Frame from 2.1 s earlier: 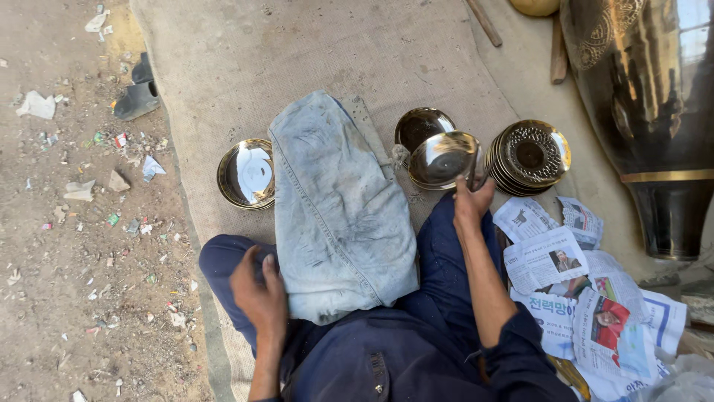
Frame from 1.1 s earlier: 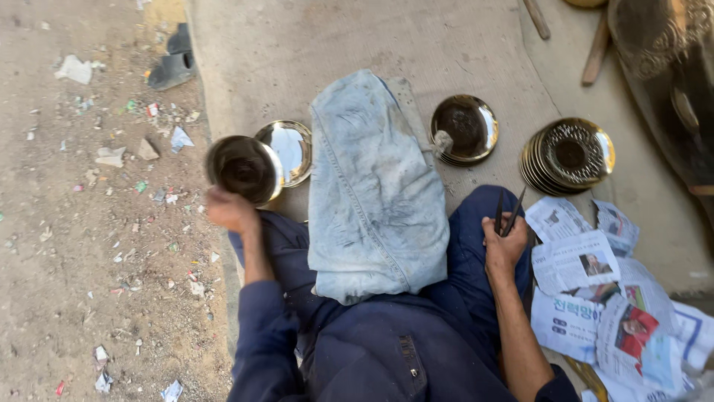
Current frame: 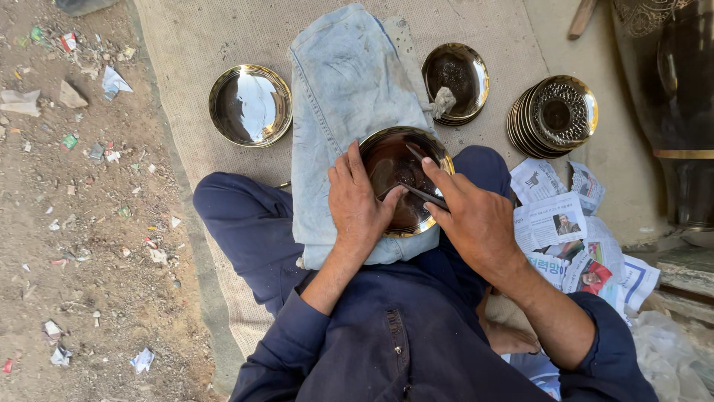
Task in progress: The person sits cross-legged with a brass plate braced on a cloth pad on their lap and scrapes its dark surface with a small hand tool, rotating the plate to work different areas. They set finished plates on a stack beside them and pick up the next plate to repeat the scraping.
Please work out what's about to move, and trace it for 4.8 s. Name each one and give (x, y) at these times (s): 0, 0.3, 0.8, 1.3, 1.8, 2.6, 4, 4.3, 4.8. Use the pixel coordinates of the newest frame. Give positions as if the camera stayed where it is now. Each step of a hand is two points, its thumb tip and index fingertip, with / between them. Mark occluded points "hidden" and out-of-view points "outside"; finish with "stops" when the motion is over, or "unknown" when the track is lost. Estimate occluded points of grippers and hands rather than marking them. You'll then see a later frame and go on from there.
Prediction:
metal divider scraping tool: (430, 185) (429, 186) (422, 167) (420, 170) (417, 172) (418, 166) (421, 174) (420, 174) (418, 179)
left hand: (400, 192)/(353, 139) (401, 193)/(355, 142) (375, 148)/(362, 143) (356, 188)/(349, 204) (380, 135)/(364, 142) (373, 133)/(362, 141) (358, 184)/(347, 199) (385, 137)/(368, 144) (366, 162)/(348, 168)
right hand: (425, 208)/(427, 157) (426, 209)/(426, 158) (423, 189)/(406, 138) (422, 190)/(412, 144) (418, 190)/(412, 139) (421, 178)/(397, 139) (424, 196)/(419, 146) (420, 196)/(418, 148) (417, 200)/(417, 153)

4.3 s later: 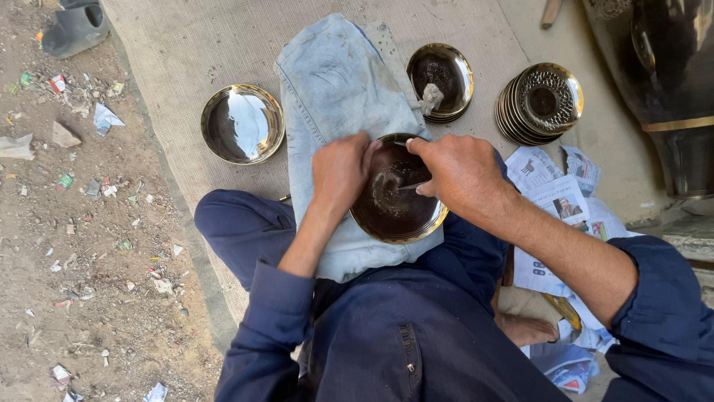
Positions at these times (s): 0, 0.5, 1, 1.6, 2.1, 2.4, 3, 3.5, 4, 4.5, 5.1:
dark brass plate: (399, 189) (397, 193) (396, 195) (402, 195) (400, 195) (418, 192) (456, 96) (441, 81) stops
dark brass plate: (242, 124) (242, 124) (242, 124) (242, 124) (242, 124) (242, 124) (242, 124) (237, 125) (183, 139) (395, 187) (400, 187)
metal divider scraping tool: (417, 172) (415, 177) (417, 180) (421, 184) (466, 191) (471, 168) (464, 115) (484, 170) (474, 163) (486, 172) (425, 189)
left hand: (378, 140)/(362, 149) (362, 166)/(344, 175) (352, 211)/(346, 230) (352, 196)/(343, 215) (354, 209)/(339, 225) (352, 217)/(343, 197) (343, 209)/(332, 198) (225, 137)/(181, 154) (156, 142)/(148, 139) (345, 176)/(344, 165) (397, 200)/(348, 148)
right hand: (420, 194)/(412, 146) (417, 198)/(411, 152) (417, 200)/(411, 155) (420, 200)/(421, 154) (440, 197)/(453, 190) (449, 180)/(458, 173) (445, 110)/(468, 107) (460, 168)/(480, 162) (452, 166)/(473, 158) (460, 182)/(496, 145) (423, 214)/(418, 166)

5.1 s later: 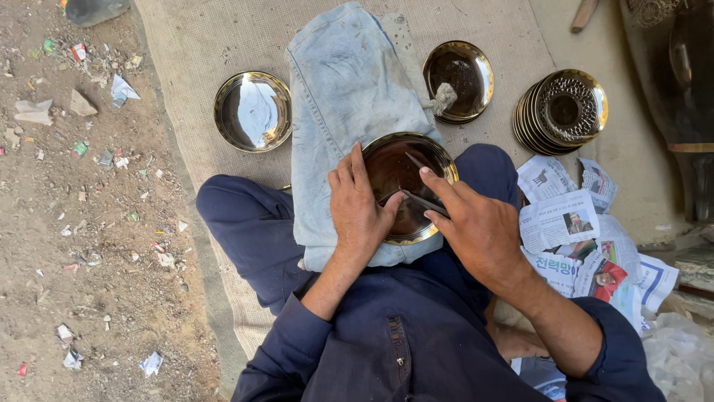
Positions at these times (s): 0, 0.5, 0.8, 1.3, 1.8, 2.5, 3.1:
metal divider scraping tool: (430, 192) (429, 188) (431, 184) (420, 170) (423, 172) (424, 175) (427, 176)
left hand: (401, 199)/(356, 143) (407, 198)/(360, 143) (407, 198)/(361, 143) (378, 146)/(366, 155) (370, 168)/(356, 178) (368, 175)/(357, 186) (365, 189)/(358, 201)
right hand: (425, 217)/(425, 168) (427, 216)/(424, 167) (428, 210)/(424, 156) (425, 189)/(406, 144) (427, 190)/(414, 143) (429, 189)/(415, 144) (430, 196)/(417, 149)

